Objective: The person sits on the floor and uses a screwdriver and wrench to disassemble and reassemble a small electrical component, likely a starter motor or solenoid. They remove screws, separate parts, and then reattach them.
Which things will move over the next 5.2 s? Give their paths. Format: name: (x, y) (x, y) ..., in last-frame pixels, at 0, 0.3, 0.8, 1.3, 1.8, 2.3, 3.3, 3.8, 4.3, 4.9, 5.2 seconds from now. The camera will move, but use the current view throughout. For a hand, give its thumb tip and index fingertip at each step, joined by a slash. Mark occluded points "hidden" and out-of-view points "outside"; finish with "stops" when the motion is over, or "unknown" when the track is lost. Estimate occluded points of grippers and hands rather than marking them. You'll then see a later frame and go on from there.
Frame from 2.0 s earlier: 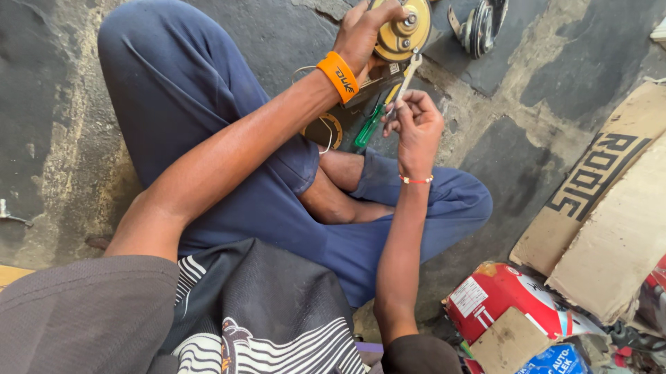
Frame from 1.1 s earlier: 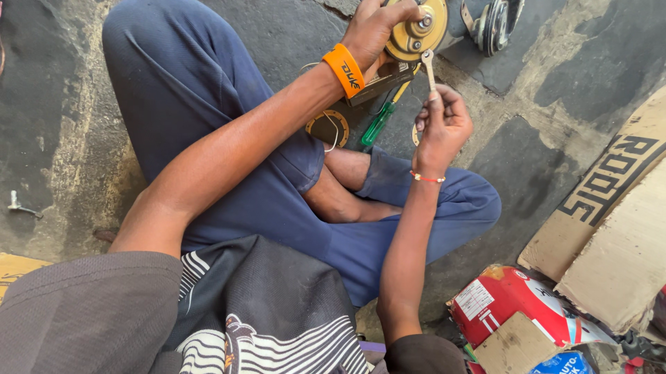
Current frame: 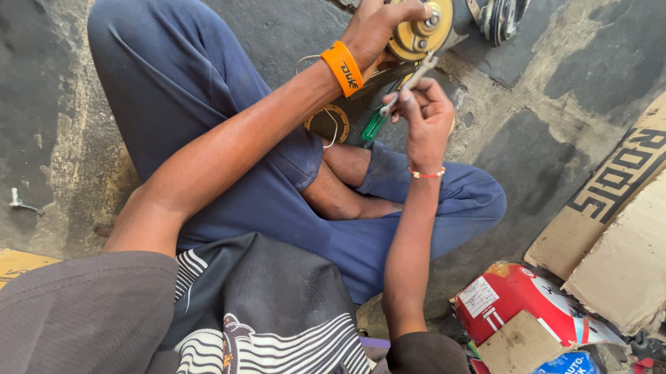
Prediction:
gold and black round horn: (421, 25) (424, 27) (428, 21) (418, 11) (423, 34) (424, 49) (408, 2) (411, 2) (410, 16) (425, 45) (426, 42)
small steel wrench: (410, 83) (451, 87) (419, 99) (458, 99) (410, 199) (404, 166) (394, 107) (394, 107) (394, 107) (394, 107) hidden
green-handled screwdriver with yellow shaft: (387, 106) (387, 106) (387, 106) (442, 110) (409, 182) (396, 164) (341, 113) stops
left hand: (421, 11)/(420, 12) outside/(423, 10) (423, 9)/(426, 4) outside (419, 47)/(435, 9) (419, 74)/outside (408, 26)/outside (416, 29)/(413, 12) (417, 41)/outside (427, 63)/(435, 10) (418, 64)/(438, 6)
right hand: (406, 91)/(405, 89) (450, 93)/(446, 84) (404, 93)/(415, 109) (442, 108)/(440, 116) (417, 184)/(406, 175) (417, 151)/(408, 148) (413, 85)/(418, 88) (397, 80)/(402, 76) (406, 71)/(410, 70) (449, 39)/(456, 39) (447, 37)/(455, 31)

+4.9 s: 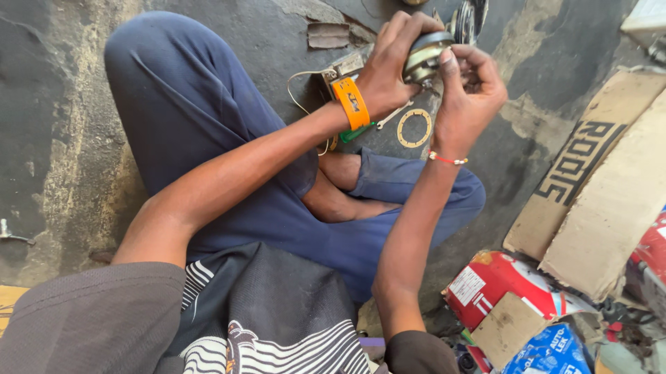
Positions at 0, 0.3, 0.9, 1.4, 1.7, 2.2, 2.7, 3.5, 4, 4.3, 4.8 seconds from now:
gold and black round horn: (427, 58) (428, 56) (425, 57) (424, 58) (423, 59) (426, 59) (424, 58) (421, 64) (421, 70) stops
left hand: (428, 74)/(437, 28) (420, 75)/(440, 25) (419, 71)/(439, 24) (413, 72)/(433, 24) (413, 77)/(431, 31) (415, 76)/(433, 30) (414, 76)/(431, 31) (414, 79)/(432, 36) (404, 83)/(432, 46) (405, 84)/(431, 50) (414, 87)/(431, 51)
right hand: (447, 53)/(452, 53) (445, 51)/(451, 46) (441, 53)/(444, 51) (438, 50)/(438, 54) (438, 55)/(443, 53) (446, 66)/(444, 50) (445, 68)/(445, 49) (436, 79)/(441, 52) (436, 86)/(441, 59) (435, 87)/(444, 64) (431, 89)/(441, 65)

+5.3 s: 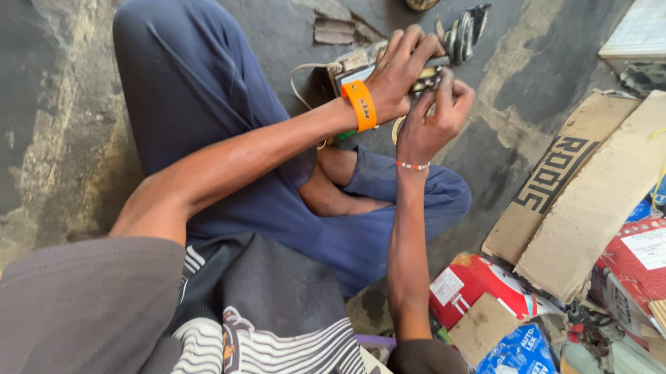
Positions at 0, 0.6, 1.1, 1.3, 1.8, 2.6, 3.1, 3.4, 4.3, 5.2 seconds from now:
gold and black round horn: (428, 75) (428, 72) (428, 64) (425, 56) (422, 75) (420, 67) (426, 90) (428, 100) (431, 93) (421, 106)
small steel wrench: hidden (390, 118) (390, 118) (390, 118) (408, 122) (424, 116) hidden hidden (476, 105) (483, 102)
left hand: (422, 87)/(440, 53) (427, 84)/(440, 47) (427, 87)/(444, 35) (430, 72)/(433, 23) (443, 73)/(437, 47) (444, 45)/(439, 49) (448, 82)/(446, 65) (456, 103)/(464, 81) (429, 112)/(463, 74) (414, 123)/(441, 93)
right hand: (435, 88)/(447, 65) (441, 85)/(448, 60) (419, 114)/(424, 103) (398, 118)/(397, 119) (396, 121)/(409, 118) (420, 118)/(417, 117) (428, 102)/(418, 95) (435, 114)/(426, 105) (461, 113)/(464, 97) (453, 103)/(471, 95)

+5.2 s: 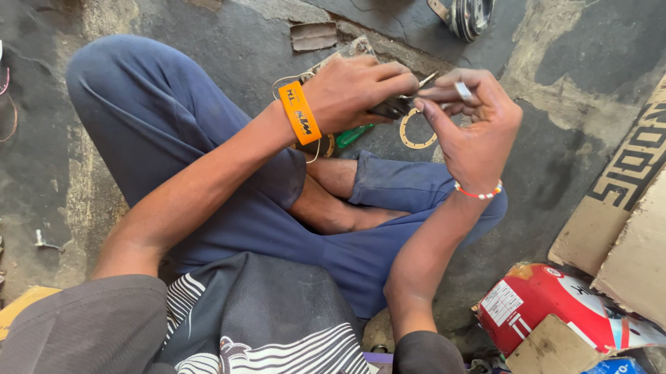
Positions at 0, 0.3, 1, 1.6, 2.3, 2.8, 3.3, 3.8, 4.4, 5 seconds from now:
gold and black round horn: (391, 105) (389, 105) (391, 94) (395, 50) (388, 61) (385, 61) (381, 60) (386, 67) (391, 67) (383, 64)
small steel wrench: (447, 93) (437, 70) (429, 32) hidden hidden (413, 15) (424, 13) (433, 22) (437, 29) (437, 32)
green-handled screwdriver with yellow shaft: (366, 127) (366, 127) (366, 127) (403, 106) (431, 136) (422, 131) (422, 135) stops
left hand: (389, 126)/(409, 86) (396, 130)/(402, 81) (399, 103)/(399, 67) (405, 61)/(398, 16) (395, 66)/(388, 29) (390, 66)/(386, 31) (387, 70)/(388, 29) (392, 77)/(399, 31) (389, 80)/(405, 37) (380, 77)/(406, 34)
right hand: (420, 97)/(441, 84) (416, 88)/(432, 70) (412, 60)/(417, 41) (382, 112)/(406, 118) (427, 182)/(442, 162) (415, 177)/(429, 160) (423, 183)/(433, 162) (421, 177)/(435, 168) (413, 182)/(432, 171) (405, 179)/(427, 178)

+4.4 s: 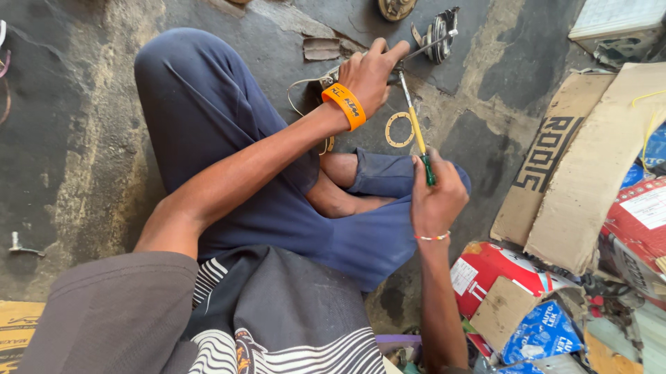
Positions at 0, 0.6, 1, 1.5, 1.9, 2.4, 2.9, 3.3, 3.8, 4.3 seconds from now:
small steel wrench: (428, 46) (428, 48) (430, 47) (434, 68) (433, 65) (434, 75) (432, 71) (432, 61) (419, 32) (419, 37)
green-handled screwdriver with yellow shaft: (417, 129) (413, 130) (412, 131) (410, 147) (422, 148) (453, 63) (449, 59) (439, 55) (416, 129) (420, 131)
left hand: (385, 84)/(404, 49) (378, 81)/(406, 47) (379, 83)/(406, 48) (376, 88)/(405, 61) (377, 86)/(404, 55) (383, 97)/(409, 63) (392, 98)/(403, 70) (395, 95)/(401, 69) (402, 81)/(394, 57) (400, 85)/(391, 62)
right hand: (417, 159)/(431, 149) (406, 160)/(421, 161) (410, 162)/(417, 158) (417, 170)/(410, 166) (422, 173)/(429, 168) (438, 73)/(432, 74) (429, 65)/(428, 72) (424, 63)/(423, 65) (417, 162)/(425, 146) (422, 164)/(432, 144)

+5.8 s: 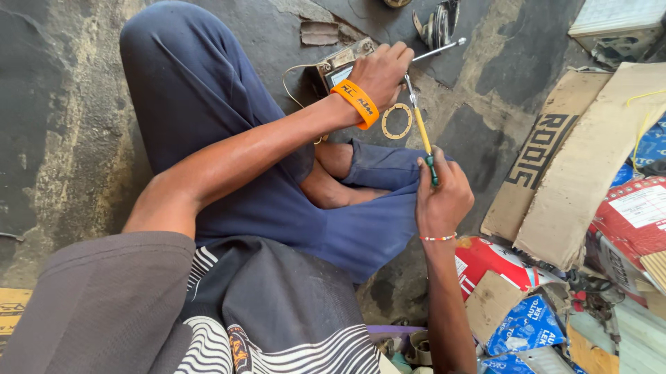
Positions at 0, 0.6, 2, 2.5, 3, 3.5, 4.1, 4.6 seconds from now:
small steel wrench: (437, 51) (441, 63) (437, 57) (441, 63) (438, 61) (443, 63) (441, 67) (438, 61)
right hand: (425, 161)/(437, 149) (414, 169)/(426, 171) (424, 159)/(434, 151) (413, 167)/(425, 172) (421, 160)/(415, 168) (426, 164)/(437, 161) (431, 162)/(408, 166) (425, 167)/(436, 154)

